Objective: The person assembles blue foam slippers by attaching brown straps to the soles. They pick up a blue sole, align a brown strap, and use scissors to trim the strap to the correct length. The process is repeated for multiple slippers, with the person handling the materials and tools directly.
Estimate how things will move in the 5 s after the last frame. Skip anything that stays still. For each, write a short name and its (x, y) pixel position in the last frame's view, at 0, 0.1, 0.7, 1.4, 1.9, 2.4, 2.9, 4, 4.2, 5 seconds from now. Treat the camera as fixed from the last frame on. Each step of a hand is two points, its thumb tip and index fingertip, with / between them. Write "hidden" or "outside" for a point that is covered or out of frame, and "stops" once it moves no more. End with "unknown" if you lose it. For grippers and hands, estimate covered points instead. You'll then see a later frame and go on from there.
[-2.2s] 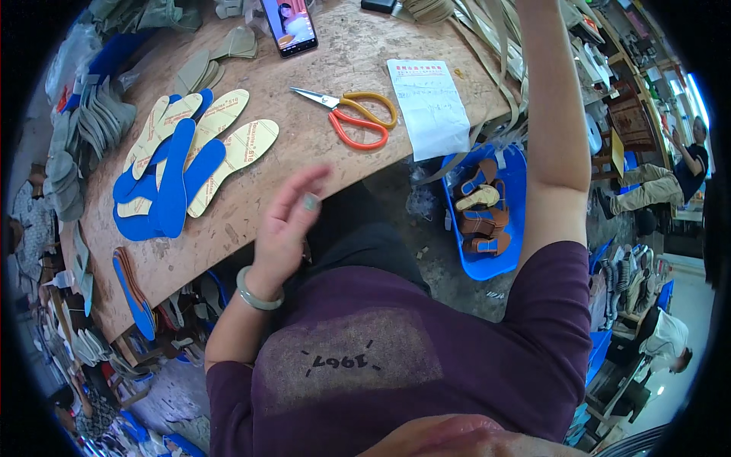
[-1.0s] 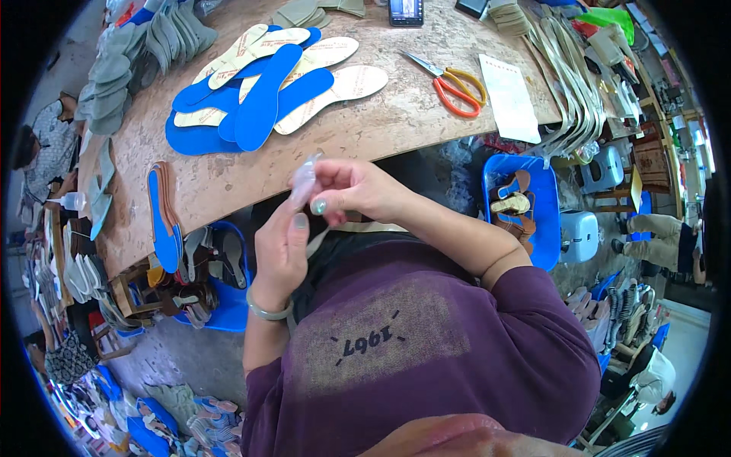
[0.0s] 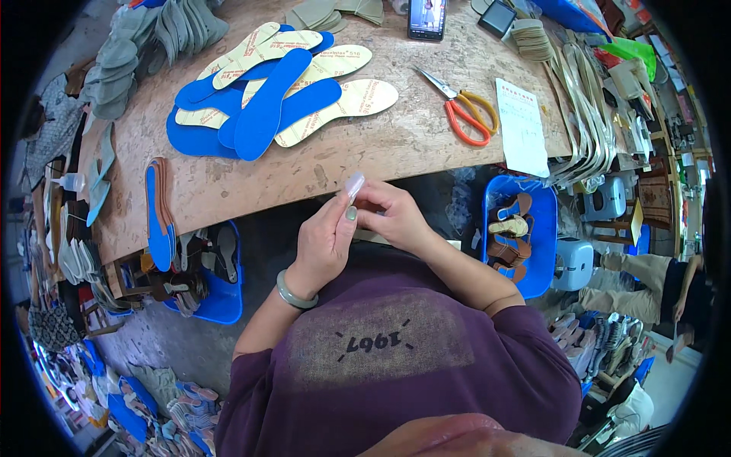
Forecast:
long brown and beige strap: (363, 234) (367, 234) (359, 219) (355, 184) (353, 196) (363, 231) (346, 209) (332, 235) (324, 237) (303, 241)
clear plastic backing film: (354, 185) (357, 184) (360, 166) (365, 158) (372, 173) (370, 188) (362, 191) (341, 224) (310, 225) (299, 215)
left hand: (346, 212)/(350, 185) (348, 209)/(353, 187) (347, 199)/(352, 168) (344, 176)/(361, 163) (363, 200)/(365, 170) (348, 207)/(357, 176) (338, 204)/(344, 181) (340, 223)/(333, 195) (295, 209)/(310, 194) (333, 233)/(329, 211)
right hand: (352, 211)/(347, 198) (357, 209)/(353, 198) (371, 183)/(364, 181) (388, 168)/(378, 172) (377, 181)/(368, 183) (366, 197)/(356, 201) (358, 203)/(347, 197) (343, 218)/(333, 218) (339, 230)/(334, 233) (334, 226)/(325, 228)

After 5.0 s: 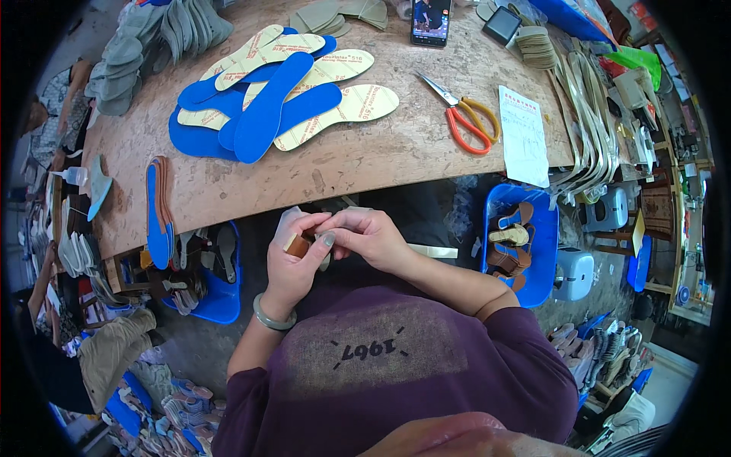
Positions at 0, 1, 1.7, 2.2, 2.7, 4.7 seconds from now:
long brown and beige strap: (298, 246) (328, 255) (319, 240) (309, 235) (252, 248) (349, 243)
clear plastic backing film: (295, 219) (307, 239) (315, 241) (330, 238) (348, 244) (465, 238)
left hand: (328, 238)/(324, 217) (317, 259)/(319, 252) (320, 249)/(319, 236) (300, 234)/(299, 232) (193, 248)/(199, 244) (315, 252)/(313, 251)
right hand: (329, 232)/(321, 233) (357, 231)/(345, 220) (342, 238)/(332, 225) (334, 244)/(324, 243) (417, 241)/(415, 245) (385, 227)/(385, 224)

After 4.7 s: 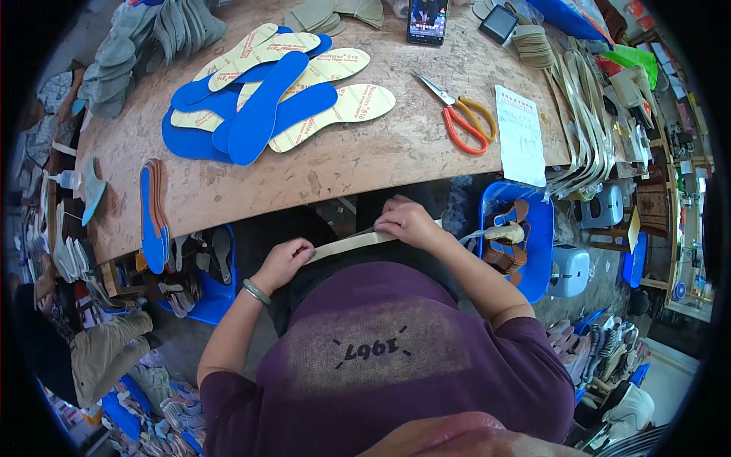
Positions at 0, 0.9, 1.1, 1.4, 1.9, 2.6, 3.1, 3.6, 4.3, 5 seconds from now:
long brown and beige strap: (346, 243) (332, 262) (372, 247) (420, 238) (412, 231) (389, 222) (229, 190) (364, 214) (436, 269) (416, 240)
clear plastic backing film: (463, 238) (530, 262) (500, 236) (490, 224) (442, 237) (460, 211) (517, 255) (494, 223) (496, 270) (618, 337)
left hand: (312, 253)/(309, 252) (236, 284)/(232, 282) (318, 251)/(310, 239) (404, 244)/(397, 237) (394, 233)/(392, 228) (367, 236)/(373, 219) (164, 199)/(160, 185) (362, 274)/(357, 220) (431, 309)/(447, 285) (404, 276)/(408, 252)
right hand: (382, 227)/(382, 224) (605, 244)/(604, 240) (578, 210)/(575, 210) (455, 220)/(457, 207) (440, 234)/(437, 232) (477, 203)/(478, 203) (508, 269)/(511, 272) (445, 194)/(440, 190) (461, 258)/(461, 260) (614, 329)/(619, 328)

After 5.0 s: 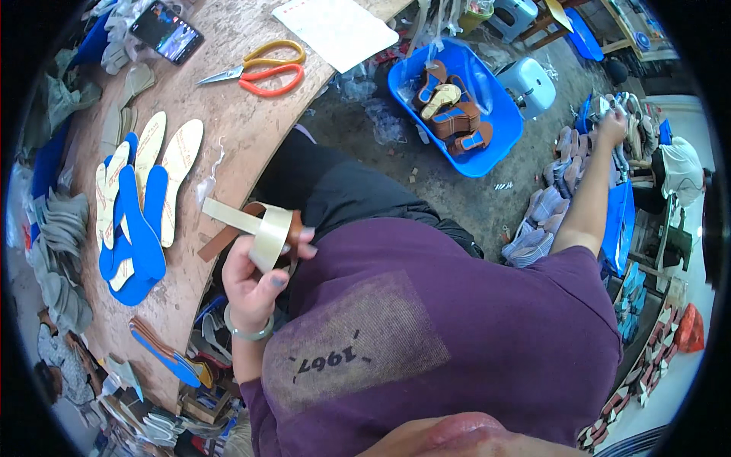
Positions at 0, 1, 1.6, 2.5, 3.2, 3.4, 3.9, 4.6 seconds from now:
long brown and beige strap: (270, 234) (230, 367) (253, 341) (407, 8) (183, 322) (190, 352) (210, 274) (213, 249)
clear plastic backing film: (617, 114) (462, 8) hidden hidden hidden hidden hidden hidden
orange and yellow scissors: (254, 72) (254, 72) (254, 72) (254, 72) (254, 72) (254, 72) (249, 69) (260, 104)
left hand: (280, 277)/(279, 246) outside outside (393, 209)/(404, 186) (150, 399)/(129, 382) (156, 430)/(139, 421) (177, 282)/(187, 266) (212, 251)/(229, 242)
right hand: (607, 109)/(611, 105) (466, 8)/(434, 12) (376, 122)/(372, 116) outside (236, 234)/(227, 244) (242, 257)/(238, 263) (279, 71)/(254, 60) (280, 130)/(259, 92)

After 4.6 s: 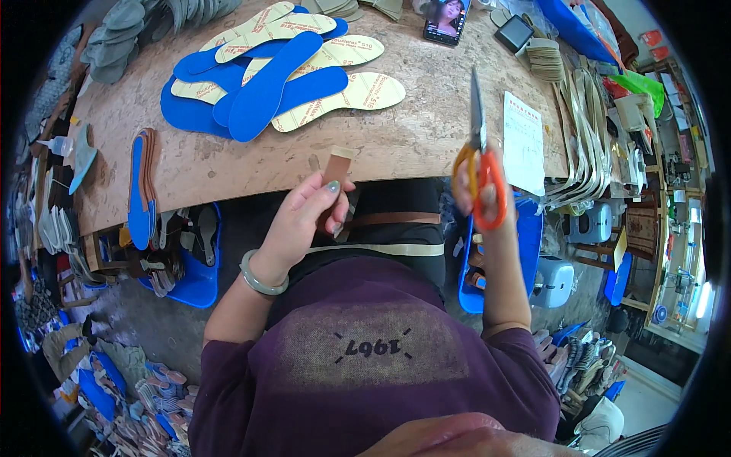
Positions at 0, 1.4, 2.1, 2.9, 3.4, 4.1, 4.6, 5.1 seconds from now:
long brown and beige strap: (336, 183) (338, 177) (350, 188) (350, 203) (351, 171) (353, 194) (355, 200) (348, 198)
orange and yellow scissors: (480, 154) (424, 224) (410, 242) (461, 132) (456, 100) stops
blue foam sole: (268, 87) (268, 87) (268, 87) (268, 87) (268, 87) (278, 72) (280, 66) (270, 75)
left hand: (336, 184)/(353, 194) (332, 187)/(349, 195) (341, 201)/(355, 208) (345, 211)/(355, 211) (346, 166)/(344, 139) (286, 90)/(269, 54) (282, 88)/(272, 44) (274, 82)/(268, 50)
right hand: (478, 185)/(470, 139) (423, 262)/(409, 213) (401, 279)/(398, 230) (456, 149)/(466, 129) (359, 139)/(350, 123) (319, 133)/(319, 124) (322, 135)/(320, 119) (315, 129)/(316, 119)

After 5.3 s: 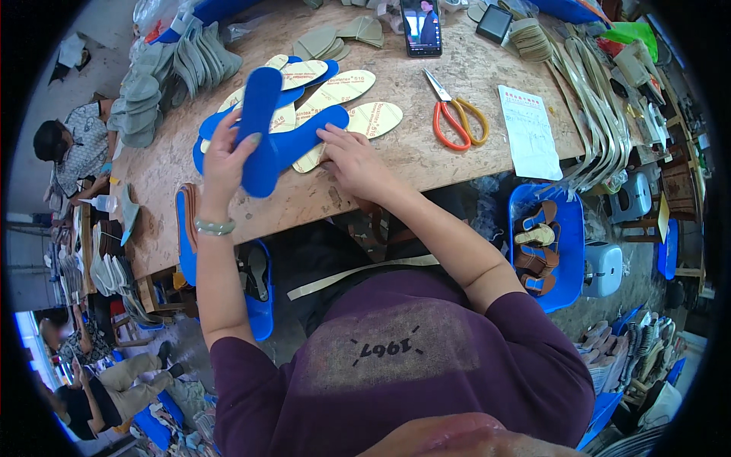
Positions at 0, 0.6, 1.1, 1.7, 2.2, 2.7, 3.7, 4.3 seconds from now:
long brown and beige strap: (375, 223) (401, 193) (399, 212) (379, 187) (384, 176) (375, 178) (363, 192) (336, 186)
blue foam sole: (258, 131) (332, 114) (324, 176) (337, 179) (340, 175) (336, 175) (325, 187) (306, 196)
left hand: (256, 137)/(246, 112) (304, 157)/(248, 122) (300, 162)/(325, 153) (311, 167)/(334, 159) (318, 162)/(336, 151) (317, 167)/(337, 154) (315, 190)/(335, 176) (294, 183)/(316, 150)
right hand: (332, 165)/(328, 156) (398, 170)/(388, 164) (386, 182)/(373, 171) (377, 162)/(373, 155) (383, 149)/(377, 142) (370, 154)/(366, 146) (361, 178)/(357, 174) (340, 187)/(331, 177)

